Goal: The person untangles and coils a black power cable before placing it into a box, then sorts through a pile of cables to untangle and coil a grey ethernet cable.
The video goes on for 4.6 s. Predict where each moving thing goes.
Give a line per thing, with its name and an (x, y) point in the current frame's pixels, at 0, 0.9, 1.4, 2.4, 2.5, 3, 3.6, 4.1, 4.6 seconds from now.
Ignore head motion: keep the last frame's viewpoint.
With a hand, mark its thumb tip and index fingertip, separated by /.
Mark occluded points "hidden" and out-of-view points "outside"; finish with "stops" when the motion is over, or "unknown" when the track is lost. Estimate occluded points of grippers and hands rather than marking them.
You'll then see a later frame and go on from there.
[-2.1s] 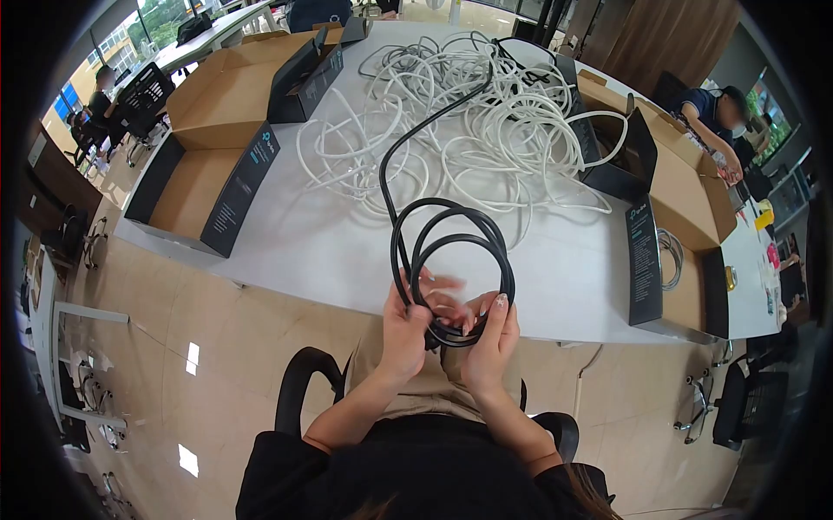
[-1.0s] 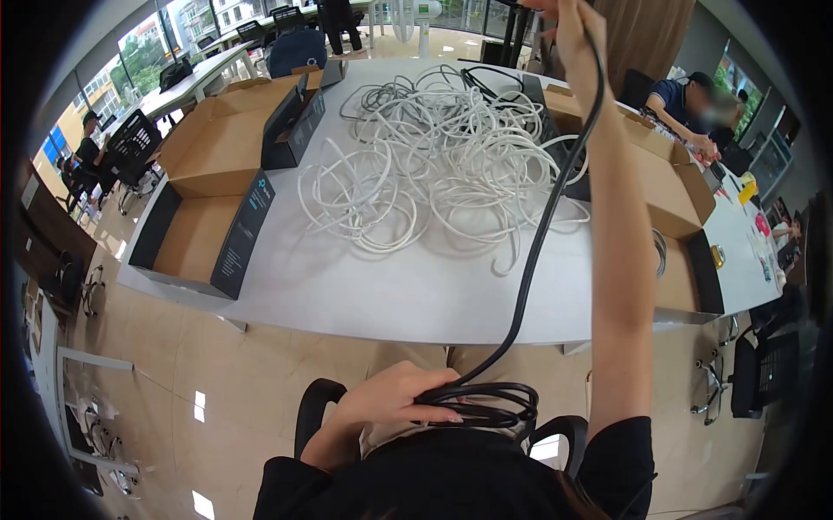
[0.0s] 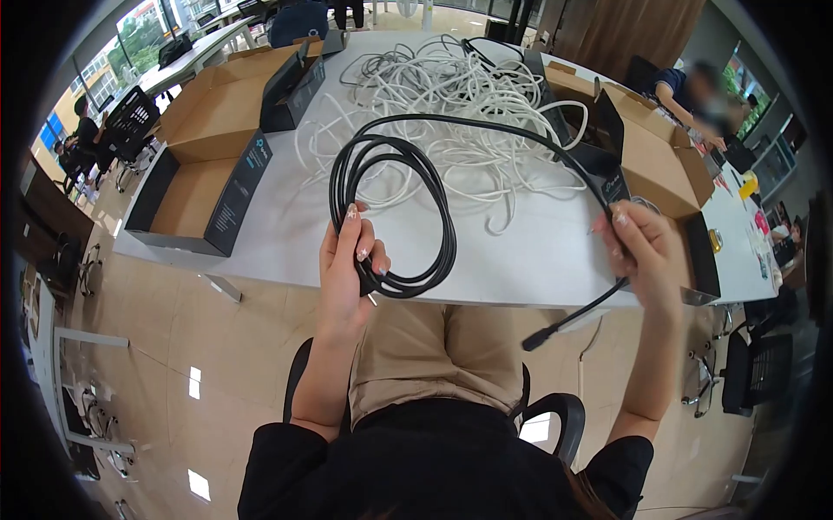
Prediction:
black power cable with round plug: (397, 214) (448, 205) (459, 217) (497, 255) (504, 249) (500, 247) (497, 233) (541, 249) (575, 235)
left hand: (350, 214)/(369, 210) (436, 235)/(419, 207) (466, 281)/(451, 225) (422, 252)/(473, 243) (435, 251)/(474, 246) (415, 241)/(462, 225) (379, 244)/(444, 200) (501, 290)/(488, 252) (558, 267)/(552, 221)
right hand: (618, 213)/(596, 230) (548, 227)/(546, 202) (537, 227)/(544, 210) (583, 208)/(499, 203) (590, 229)/(522, 199) (556, 223)/(546, 224) (542, 237)/(547, 220) (542, 279)/(595, 204) (584, 236)/(595, 210)

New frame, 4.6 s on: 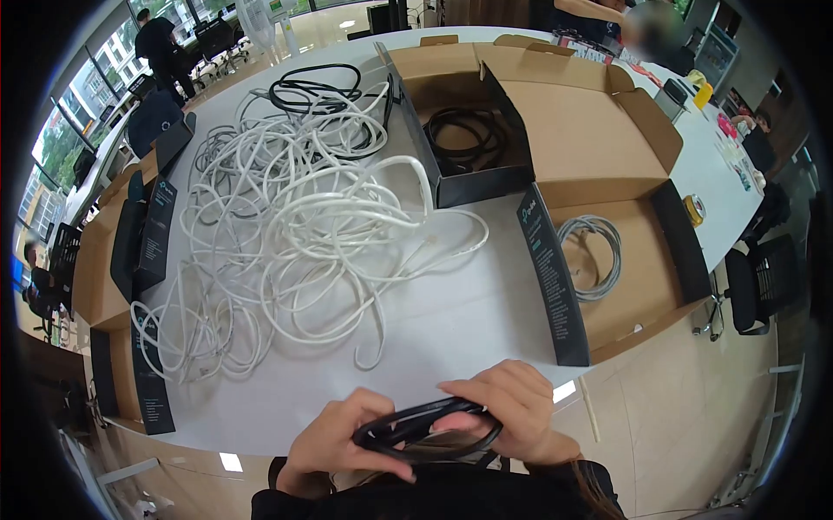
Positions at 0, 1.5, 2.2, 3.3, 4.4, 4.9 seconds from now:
black power cable with round plug: (427, 428) (416, 386) (417, 398) (409, 411) (412, 392) (449, 339)
left hand: (408, 472)/(394, 405) (378, 402)/(395, 368) (367, 408)/(383, 378) (358, 429)/(378, 391) (367, 384)/(352, 343) (360, 394)/(329, 347)
right hand: (442, 425)/(456, 378) (462, 297)/(469, 254) (492, 250)/(476, 198) (420, 420)/(421, 405) (426, 366)/(438, 344) (504, 373)/(525, 342)

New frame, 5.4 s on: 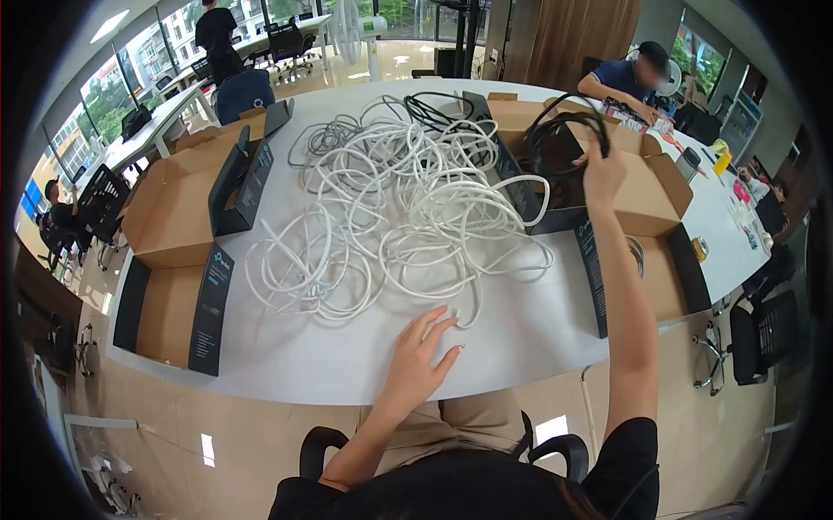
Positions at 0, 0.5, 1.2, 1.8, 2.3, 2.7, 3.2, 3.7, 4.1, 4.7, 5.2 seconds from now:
black power cable with round plug: (566, 136) (543, 157) (537, 170) (541, 186) stops
black power cable with tag: (439, 110) (439, 110) (439, 110) (439, 110) (439, 110) (439, 110) (426, 109) (455, 95) outside (382, 199) (443, 259)
left hand: (456, 348)/(454, 322) (458, 358)/(458, 332) (463, 357)/(462, 331) (392, 469)/(399, 402) outside (357, 354)/(335, 311) (357, 341)/(350, 314) (357, 342)/(354, 322) (356, 348)/(354, 333) (346, 350)/(341, 323) (379, 328)/(377, 282)
right hand: (590, 133)/(590, 143) (562, 148)/(578, 152) (526, 180)/(539, 157) (542, 126)/(514, 139) (401, 204)/(413, 164) (381, 164)/(404, 139) (421, 126)/(431, 97) (443, 56)/(443, 70) outside (394, 272)/(391, 259) (448, 345)/(447, 323)

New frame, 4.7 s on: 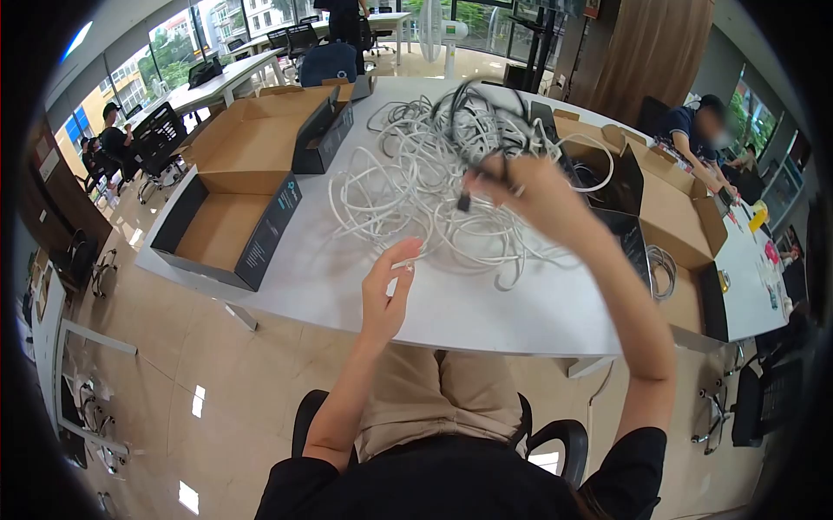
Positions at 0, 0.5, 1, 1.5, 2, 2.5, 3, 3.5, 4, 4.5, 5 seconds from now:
black power cable with tag: (482, 136) (508, 212) (517, 237) (482, 209) (469, 195) (466, 234) (469, 231) (465, 240) (471, 254) (476, 259) (472, 267)
left hand: (412, 267)/(413, 241) (451, 245)/(453, 214) (495, 236)/(507, 223) (337, 224)/(360, 210) (338, 254)/(348, 202) (398, 316)/(397, 239) (389, 257)/(395, 245) (390, 257)/(401, 252) (411, 283)/(434, 277) (426, 298)/(451, 288) (412, 279)/(455, 270)
right hand: (484, 184)/(481, 179) (500, 285)/(503, 263) (527, 301)/(525, 281) (593, 252)/(589, 238) (560, 250)/(564, 226) (492, 239)/(474, 230) (513, 261)/(506, 235) (489, 312)/(476, 266) (485, 253)/(472, 217) (477, 256)/(476, 220) (487, 245)/(488, 212)

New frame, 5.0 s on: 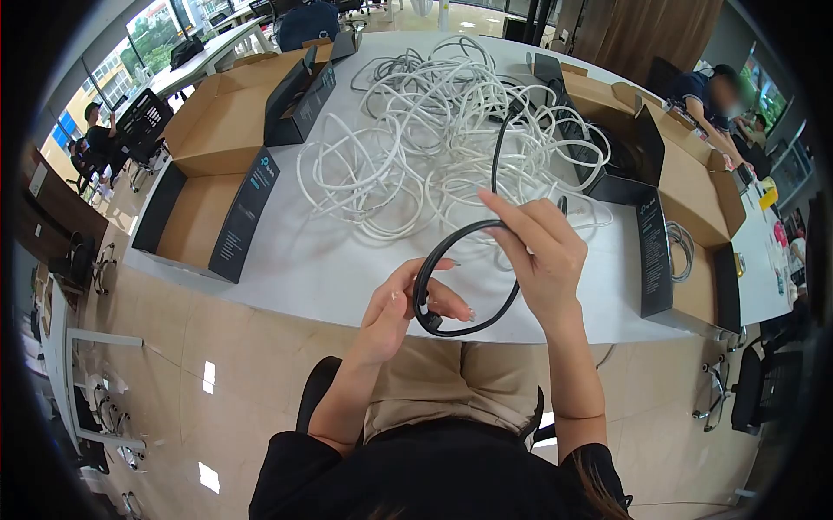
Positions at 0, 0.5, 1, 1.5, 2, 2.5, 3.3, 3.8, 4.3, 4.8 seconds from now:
black power cable with tag: (469, 266) (464, 277) (452, 274) (511, 280) (571, 242) (635, 265) (584, 244) (549, 259) (529, 262) (549, 273)
left hand: (390, 288)/(449, 262) (396, 263)/(422, 258) (396, 269)/(417, 258) (468, 270)/(486, 269) (462, 260)/(456, 230) (519, 278)/(537, 264) (407, 282)/(420, 274) (260, 254)/(276, 255) (283, 253)/(301, 250) (397, 290)/(398, 263)
right hand: (489, 234)/(490, 194) (499, 237)/(500, 215) (476, 277)/(484, 242) (517, 267)/(496, 226) (629, 201)/(630, 171) (719, 237)/(720, 211) (721, 238)/(723, 226) (720, 241)/(722, 231) (708, 242)/(714, 222) (651, 239)/(655, 216)

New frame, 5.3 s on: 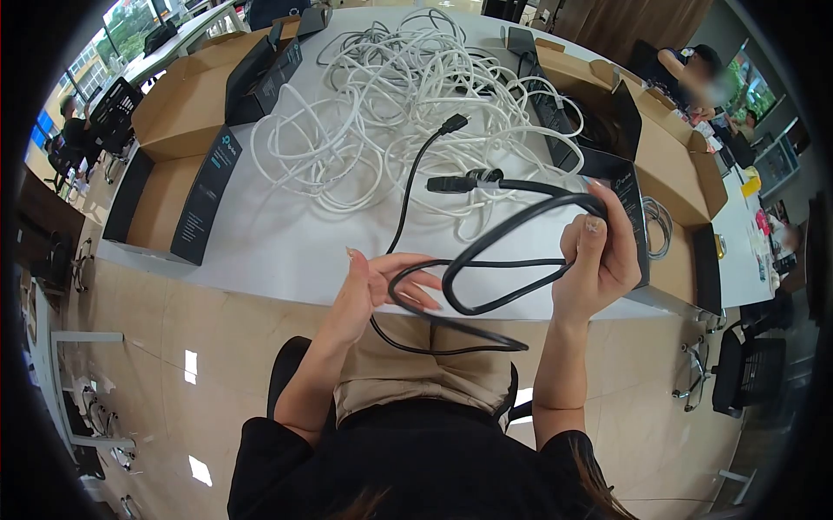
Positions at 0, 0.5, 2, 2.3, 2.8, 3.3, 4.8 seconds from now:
black power cable with tag: (495, 260) (490, 288) (449, 284) (435, 298) (420, 328) (448, 263) (274, 220)
left hand: (349, 243)/(432, 258) (364, 245)/(460, 235) (439, 278)/(437, 206) (463, 314)/(426, 205) (435, 349)/(418, 226) (366, 372)/(375, 310) (217, 275)/(246, 274)
right hand: (588, 213)/(586, 186) (575, 313)/(593, 286) (472, 283)/(482, 216) (443, 294)/(454, 249) (434, 338)/(438, 305) (548, 182)/(510, 201) (334, 318)/(346, 316)

